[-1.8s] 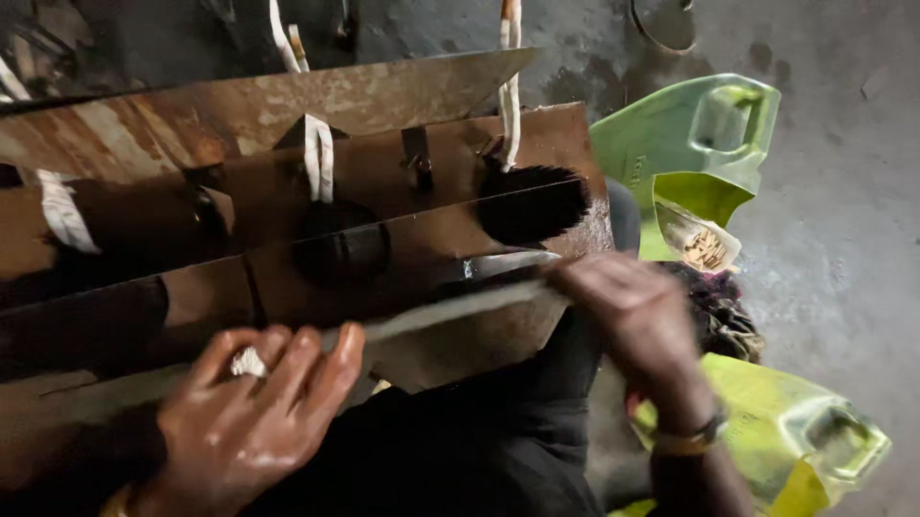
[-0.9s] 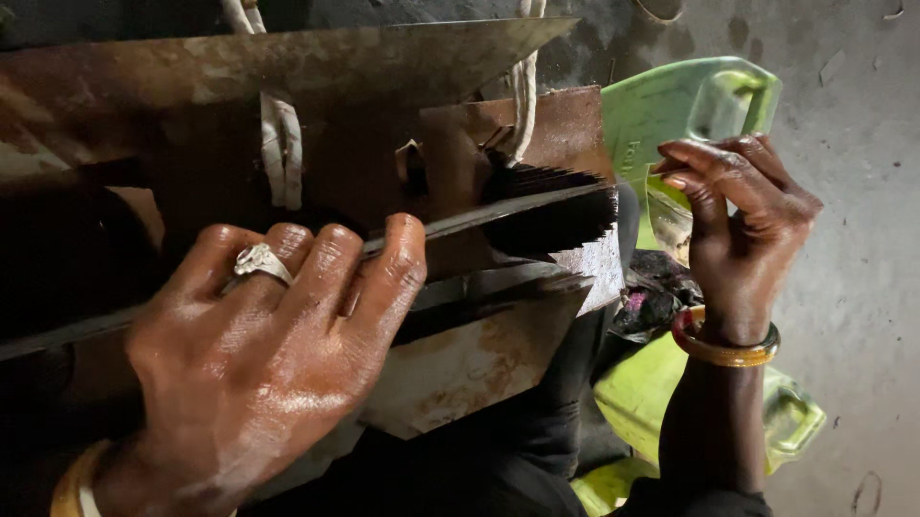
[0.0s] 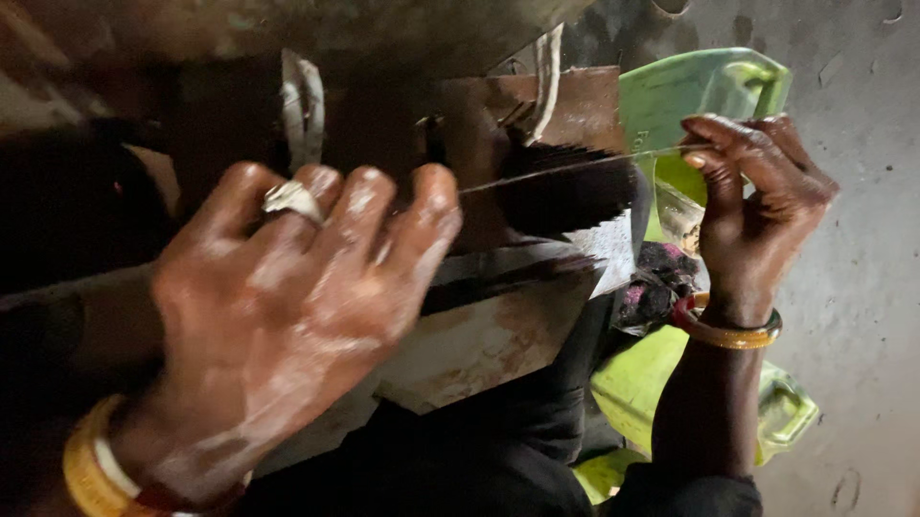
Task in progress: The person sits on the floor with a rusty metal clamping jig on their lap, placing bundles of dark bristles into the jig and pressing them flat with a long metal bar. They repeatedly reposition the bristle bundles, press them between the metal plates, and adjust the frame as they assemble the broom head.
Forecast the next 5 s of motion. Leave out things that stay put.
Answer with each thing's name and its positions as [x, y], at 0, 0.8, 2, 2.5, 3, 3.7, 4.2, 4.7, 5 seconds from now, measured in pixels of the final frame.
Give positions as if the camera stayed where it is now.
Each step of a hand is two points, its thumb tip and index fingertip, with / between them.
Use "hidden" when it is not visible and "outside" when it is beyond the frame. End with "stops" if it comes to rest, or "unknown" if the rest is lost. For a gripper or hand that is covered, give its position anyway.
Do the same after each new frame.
thin trapezoid steel sheet: [331, 218] [237, 198] [227, 243] [224, 253] [214, 261] [228, 264] [242, 262] stops
left hand: [432, 199]/[412, 172] [405, 227]/[374, 193] [353, 235]/[344, 224] [356, 245]/[352, 218] [338, 248]/[343, 232] [350, 257]/[359, 222] [360, 250]/[369, 211] [361, 248]/[372, 216] [349, 255]/[365, 227]
right hand: [694, 147]/[695, 130] [672, 160]/[670, 137] [666, 167]/[668, 148] [663, 180]/[667, 152] [675, 188]/[665, 167] [689, 182]/[670, 173] [684, 186]/[678, 152] [690, 183]/[667, 169] [658, 191]/[653, 158]

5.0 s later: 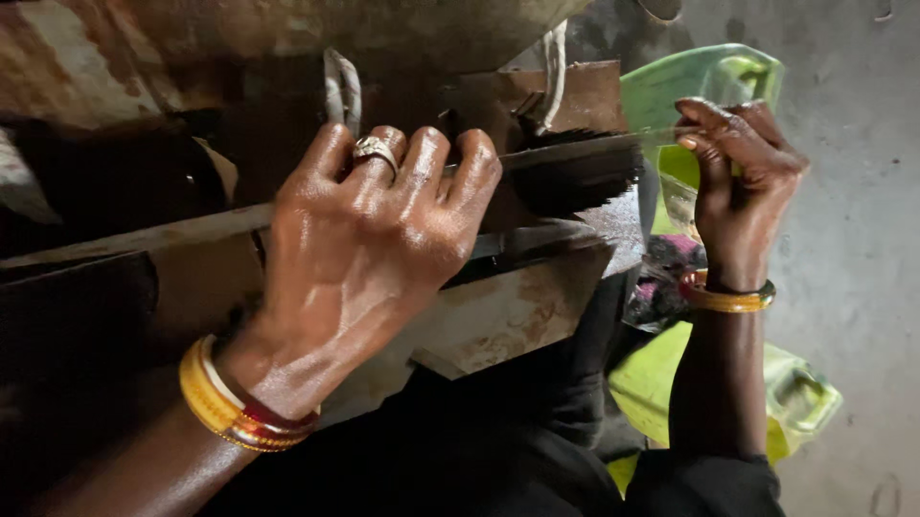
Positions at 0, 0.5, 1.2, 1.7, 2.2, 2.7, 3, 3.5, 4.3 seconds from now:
thin trapezoid steel sheet: [331, 204] [368, 196] [372, 198] [370, 203] [371, 202] [356, 201] [356, 201] [355, 200] [348, 201]
left hand: [440, 171]/[459, 138] [370, 200]/[382, 174] [351, 215]/[364, 175] [352, 224]/[333, 159] [322, 226]/[266, 144] [291, 226]/[240, 139] [280, 235]/[208, 131] [235, 221]/[140, 105] [111, 208]/[91, 106]
right hand: [694, 140]/[688, 108] [692, 146]/[672, 107] [676, 138]/[655, 101] [657, 150]/[647, 115] [532, 187]/[508, 106] [504, 180]/[464, 126] [503, 181]/[463, 126] [489, 194]/[453, 132] [489, 175]/[409, 137]

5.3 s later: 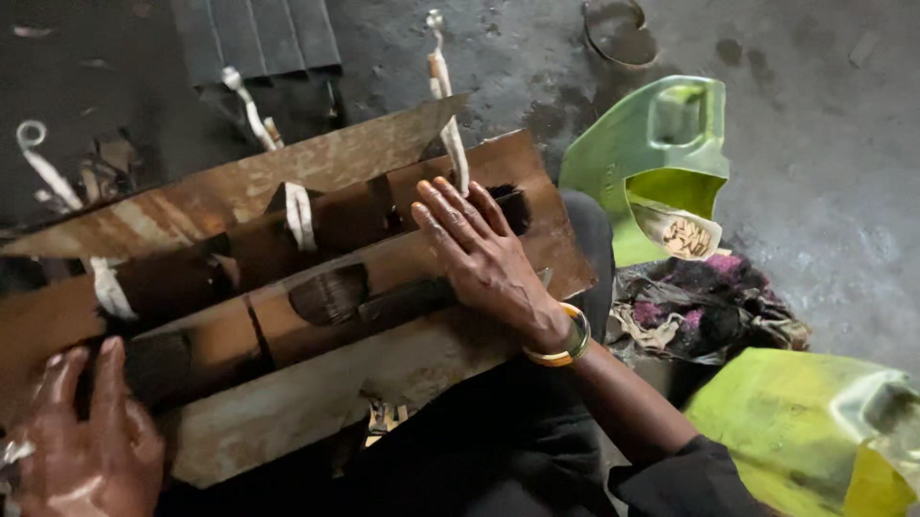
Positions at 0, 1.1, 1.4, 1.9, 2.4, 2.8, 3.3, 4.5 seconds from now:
thin trapezoid steel sheet: [309, 273] [283, 273] [284, 271] [275, 273] [302, 278] [303, 269] stops
thin trapezoid steel sheet: [359, 373] [359, 373] [359, 373] [359, 373] [359, 373] [359, 373] [356, 366] [298, 345]
left hand: [113, 410]/[112, 362] [95, 373]/[93, 355] [89, 354]/[101, 337] [84, 376]/[85, 335] [98, 383]/[111, 364] [138, 368]/[118, 347] [367, 413]/[319, 344] [137, 405]/[126, 377]
right hand: [441, 243]/[418, 203] [468, 213]/[441, 188] [475, 216]/[443, 187] [470, 211]/[439, 187] [454, 246]/[436, 196] [470, 226]/[442, 197] [398, 382]/[381, 319] [414, 313]/[416, 290]

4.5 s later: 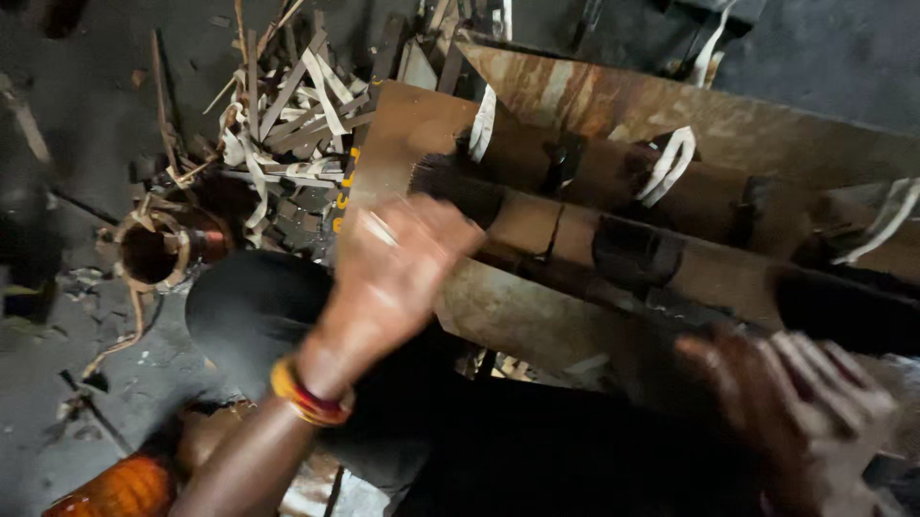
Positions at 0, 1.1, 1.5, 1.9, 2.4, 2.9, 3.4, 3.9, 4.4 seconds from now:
thin trapezoid steel sheet: [589, 302] [611, 213] [608, 216] [607, 207] [601, 219] [596, 191] [596, 206] [591, 207] [584, 216]
left hand: [456, 258]/[474, 234] [375, 151]/[378, 135] [377, 152]/[379, 137] [375, 139]/[372, 129] [352, 148]/[314, 134] [362, 129]/[300, 92] [381, 144]/[377, 124] [366, 148]/[368, 128] [360, 137]/[354, 126]
right hand: [694, 348]/[717, 330] [666, 256]/[670, 203] [671, 259]/[669, 205] [664, 258]/[670, 191] [696, 282]/[693, 218] [682, 291]/[672, 217] [669, 263]/[664, 205] [684, 298]/[671, 222] [666, 268]/[655, 214]

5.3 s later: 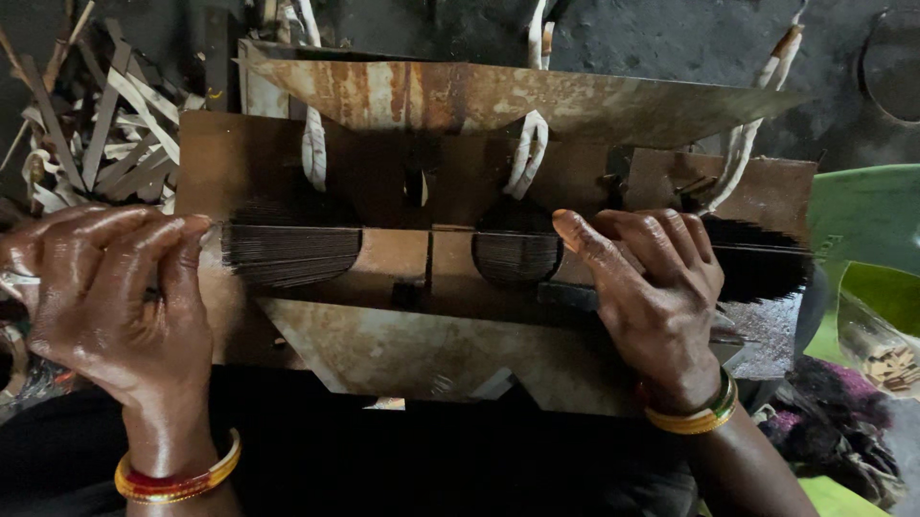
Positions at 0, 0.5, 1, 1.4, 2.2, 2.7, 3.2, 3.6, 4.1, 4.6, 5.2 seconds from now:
thin trapezoid steel sheet: [503, 352] [503, 352] [503, 352] [503, 352] [503, 352] [503, 352] [515, 344] [514, 344] [512, 340] [511, 341] [520, 340]
left hand: [197, 248]/[188, 239] [202, 257]/[193, 242] [209, 246]/[203, 232] [256, 239]/[259, 233] [279, 235]/[276, 247] [334, 294]/[328, 260] [493, 412]/[476, 327] [493, 413]/[477, 325] [506, 402]/[480, 325] stops
right hand: [578, 245]/[567, 212] [580, 249]/[565, 209] [593, 255]/[562, 216] [613, 249]/[607, 235] [628, 255]/[613, 250] [610, 290]/[605, 260] [544, 411]/[560, 334] [538, 409]/[558, 336] [542, 402]/[565, 332] [538, 409]/[563, 330] [540, 408]/[562, 338]

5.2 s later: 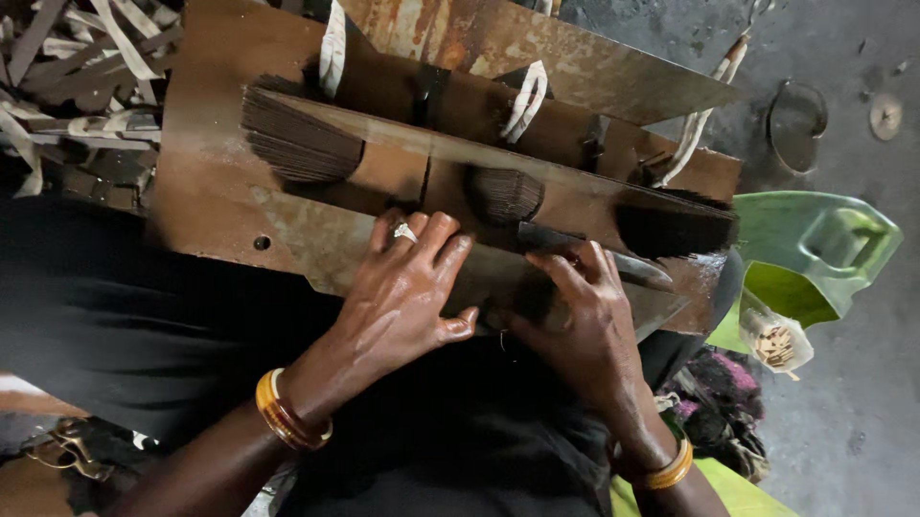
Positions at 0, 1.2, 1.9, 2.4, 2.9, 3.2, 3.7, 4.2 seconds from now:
thin trapezoid steel sheet: [486, 276] [490, 268] [485, 266] [492, 286] [469, 278] [490, 190] [502, 168] [494, 176]
left hand: [472, 317]/[461, 242] [471, 323]/[455, 241] [464, 321]/[453, 240] [468, 328]/[471, 248] [448, 253]/[507, 254] [513, 163]/[598, 161] [513, 138]/[604, 138] [529, 151]/[608, 147]
right hand: [505, 318]/[532, 255] [511, 316]/[533, 249] [502, 318]/[532, 258] [511, 334]/[550, 260] [630, 321]/[620, 292] [766, 246]/[741, 229] [772, 227]/[763, 211] [781, 229]/[773, 215]

